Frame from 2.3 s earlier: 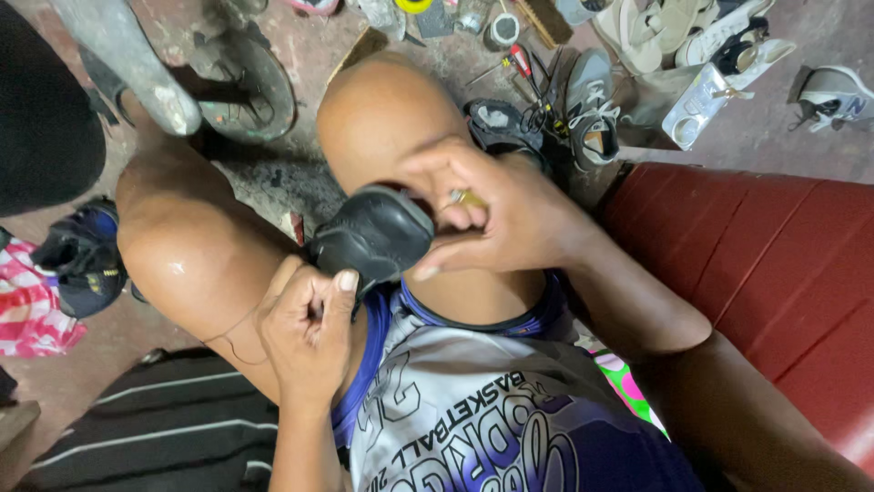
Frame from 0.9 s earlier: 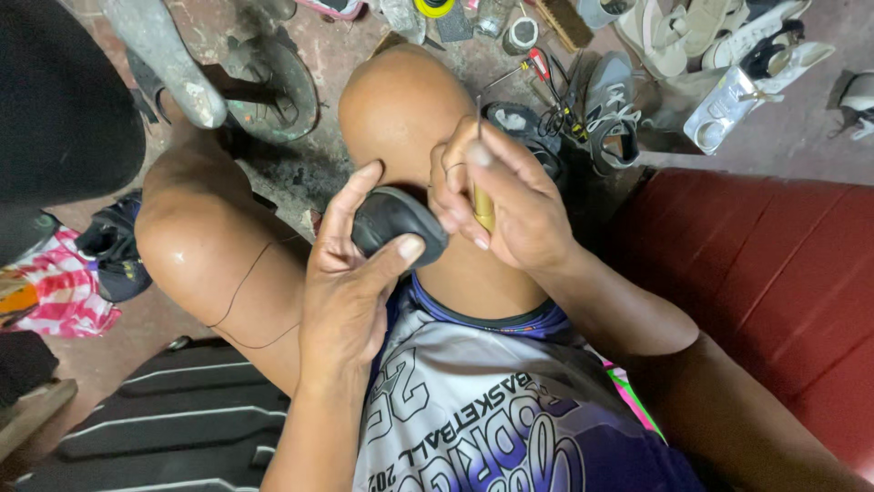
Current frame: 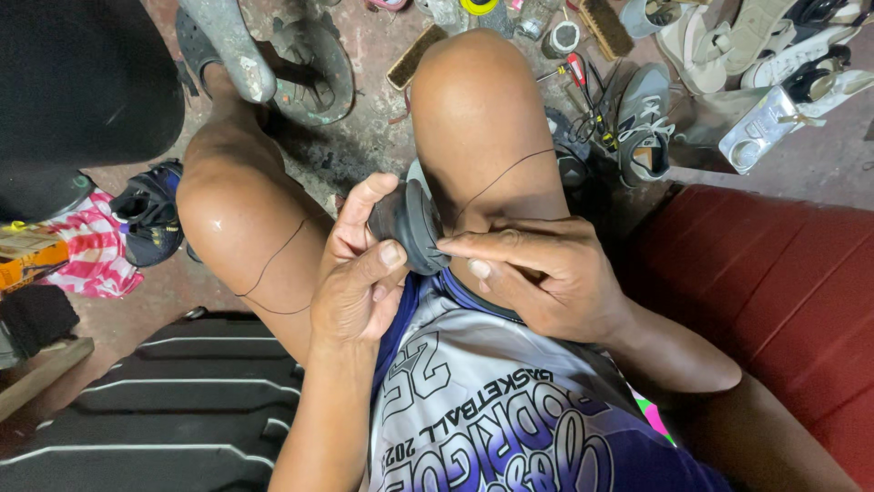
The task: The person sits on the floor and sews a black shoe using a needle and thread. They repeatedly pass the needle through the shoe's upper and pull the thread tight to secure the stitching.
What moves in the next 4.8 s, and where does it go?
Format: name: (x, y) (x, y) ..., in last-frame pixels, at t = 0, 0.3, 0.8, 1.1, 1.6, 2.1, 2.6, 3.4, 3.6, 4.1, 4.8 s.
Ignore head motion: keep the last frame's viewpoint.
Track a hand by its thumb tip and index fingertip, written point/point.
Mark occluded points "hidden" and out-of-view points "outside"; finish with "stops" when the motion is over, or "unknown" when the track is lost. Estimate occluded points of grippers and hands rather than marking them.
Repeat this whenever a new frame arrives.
black leather strap shoe: (406, 230) (405, 227) (380, 198) (373, 188) (374, 184) (392, 195) (390, 198) (405, 205) (422, 211) (394, 201) (407, 202)
wooden-handled sewing awl: (478, 256) (480, 253) (514, 214) (514, 210) (500, 203) (549, 203) (565, 185) (585, 192) (620, 169) (583, 165) (576, 181)
black sewing thread: (266, 267) (266, 267) (266, 267) (266, 267) (266, 267) (260, 267) (239, 296) (248, 295) (250, 295) (237, 310) (217, 331)
left hand: (397, 252)/(389, 182) (407, 252)/(389, 180) (457, 220)/(426, 164) (466, 209)/(438, 162) (475, 209)/(452, 169) (350, 262)/(335, 232) (373, 208)/(366, 186) (369, 219)/(370, 201) (392, 242)/(382, 233) (343, 231)/(328, 221) (367, 261)/(355, 253)
right hand: (478, 265)/(451, 241) (486, 266)/(457, 240) (528, 220)/(497, 195) (527, 212)/(502, 193) (507, 212)/(506, 200) (521, 207)/(516, 195) (540, 193)/(537, 185) (564, 207)/(555, 189) (611, 191)/(598, 172) (584, 188)/(566, 169) (564, 192)/(549, 181)

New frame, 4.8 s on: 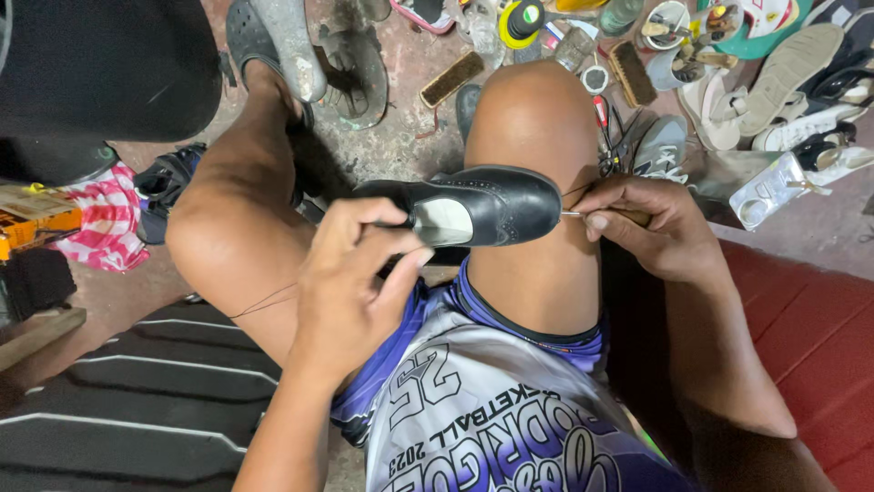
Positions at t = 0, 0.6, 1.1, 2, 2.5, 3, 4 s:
black leather strap shoe: (464, 208) (448, 201) (446, 202) (449, 203) (451, 199) (443, 193) (441, 195)
wooden-handled sewing awl: (608, 216) (592, 216) (555, 215) (540, 232) (539, 233) (538, 227) (558, 212)
black sewing thread: (262, 303) (560, 184) (558, 185) (561, 193) (572, 185) (555, 178) (540, 180)
left hand: (418, 257)/(407, 248) (436, 219)/(439, 212) (451, 232)/(477, 227) (471, 234)/(457, 252) (469, 233)/(466, 250) (456, 228)/(460, 241) (435, 220)/(443, 218)
right hand: (594, 224)/(582, 212) (572, 219)/(562, 208) (572, 226)/(570, 218) (552, 239)/(552, 233) (548, 236)/(549, 229) (552, 239)/(545, 225) (532, 236)/(599, 220)

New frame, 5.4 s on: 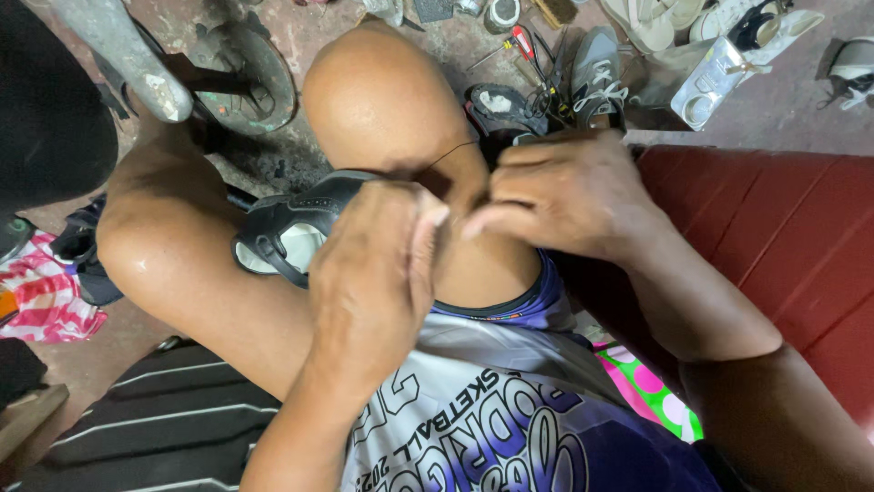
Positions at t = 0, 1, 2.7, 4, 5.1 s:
black leather strap shoe: (314, 223) (355, 212) (397, 201) (344, 238) (346, 220)
wooden-handled sewing awl: (481, 205) (481, 162) hidden (472, 226) (467, 197)
black sewing thread: (451, 153) (366, 216) hidden (441, 218) (206, 322)
left hand: (434, 215)/(423, 205) (338, 223)/(319, 178) (544, 215)/(524, 196) (324, 321)/(290, 285) (131, 340)/(132, 353)
right hand: (469, 232)/(517, 202) (470, 152)/(472, 137) (401, 127)/(387, 103) (436, 277)/(425, 193) (423, 226)/(422, 163)

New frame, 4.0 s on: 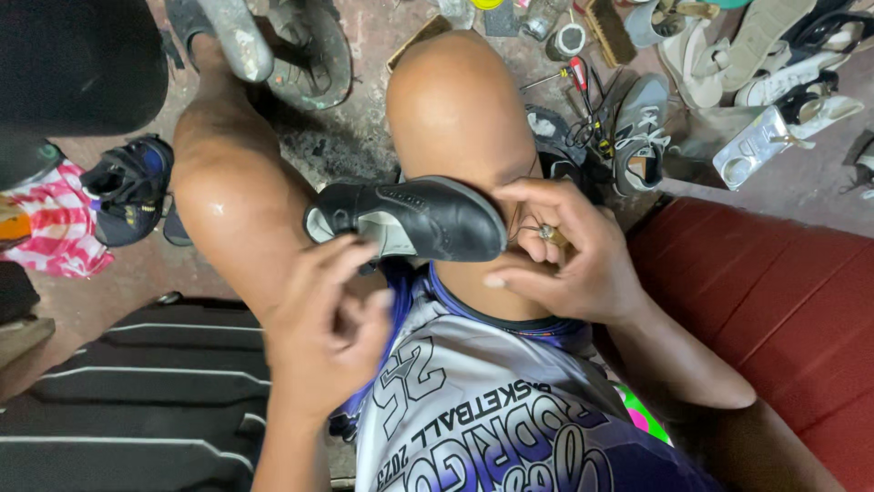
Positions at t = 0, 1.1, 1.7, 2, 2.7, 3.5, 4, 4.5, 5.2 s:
black leather strap shoe: (407, 219) (411, 202) (408, 204) (395, 202) (393, 207) (407, 208) (410, 214) (403, 227) (384, 219)
wooden-handled sewing awl: (546, 232) (545, 204) (530, 223) (559, 216) (572, 202) (521, 217) (584, 189) (492, 270) (485, 260)
black sewing thread: (516, 219) (252, 273) (360, 241) (510, 185) (512, 224) (357, 219) (383, 187) (507, 203) (508, 195)
left hand: (380, 294)/(360, 252) (178, 274)/(176, 288) (391, 227)/(358, 258) (383, 218)/(348, 257) (381, 230)/(370, 224) (383, 238)/(376, 224) (444, 244)/(417, 183) (395, 258)/(382, 190) (424, 262)/(387, 198)
right hand: (497, 275)/(507, 192) (491, 223)/(509, 163) (487, 261)/(502, 146) (512, 272)/(520, 152) (534, 219)/(547, 217) (477, 213)/(494, 224) (633, 153)/(572, 142) (492, 272)/(469, 245) (499, 270)/(469, 242)

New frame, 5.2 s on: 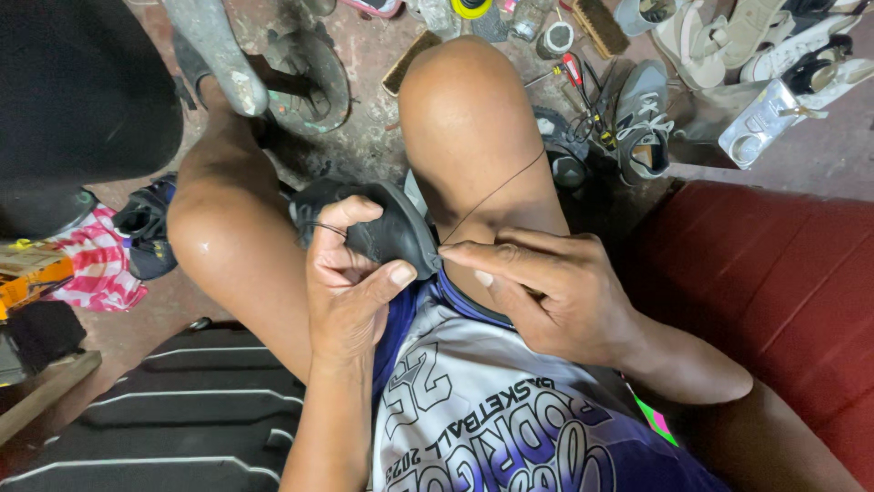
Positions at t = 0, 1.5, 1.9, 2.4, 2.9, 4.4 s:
black leather strap shoe: (376, 230) (370, 215) (397, 225) (395, 219) (394, 215) (390, 205)
wooden-handled sewing awl: (471, 262) (511, 242) (559, 223) (562, 216) (558, 218) (487, 231)
black sewing thread: (492, 195) (507, 182) (296, 315) (271, 325) (258, 321) (518, 175)
left hand: (413, 269)/(373, 209) (421, 254)/(411, 228) (236, 350)/(228, 341) (390, 262)/(373, 256) (355, 276)/(366, 275) (416, 238)/(406, 256)
right hand: (487, 272)/(454, 246) (502, 240)/(497, 230) (531, 224)/(526, 216) (533, 221)/(530, 215) (542, 228)/(528, 217) (497, 235)/(496, 225)

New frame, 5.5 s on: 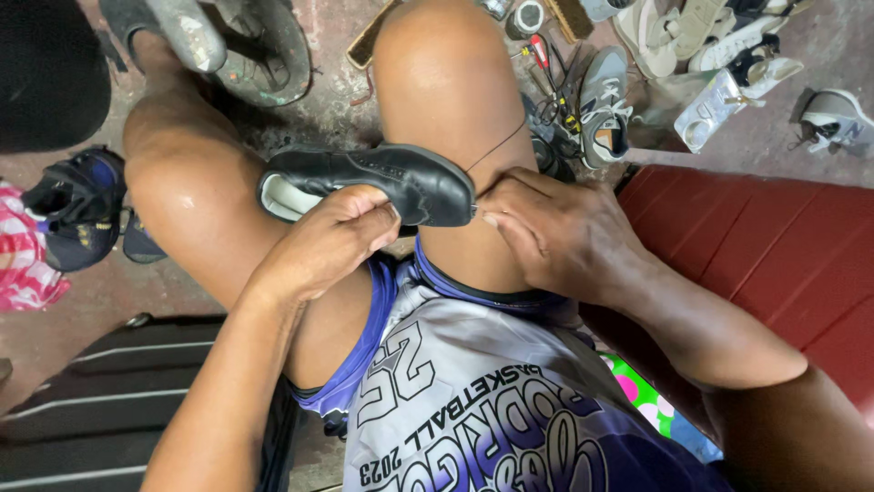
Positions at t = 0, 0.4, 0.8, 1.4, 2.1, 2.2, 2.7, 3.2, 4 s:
black leather strap shoe: (371, 184) (363, 184) (352, 177) (352, 184) (357, 184) (357, 187) (362, 183) (398, 167) (398, 169)
wooden-handled sewing awl: (483, 209) (468, 215) hidden hidden (476, 218) (477, 218) (515, 190) (560, 187) (512, 225)
black sewing thread: (497, 145) (494, 150) (482, 147) (481, 149) (482, 147) (483, 147) (488, 140) (500, 198) (440, 196)
left hand: (398, 219)/(389, 237) (392, 220)/(386, 241) (382, 217)/(381, 235) (380, 226)/(376, 244) (381, 224)/(390, 217) (381, 223)/(392, 214) (373, 213)/(377, 218) (459, 234)/(430, 198) (442, 174)/(423, 127)
right hand: (493, 214)/(489, 205) (476, 229)/(476, 208) (461, 228)/(465, 208) (473, 236)/(471, 213) (500, 232)/(489, 204) (493, 228)/(493, 204) (478, 213)/(548, 192) (539, 200)/(599, 189) (478, 243)/(474, 195)

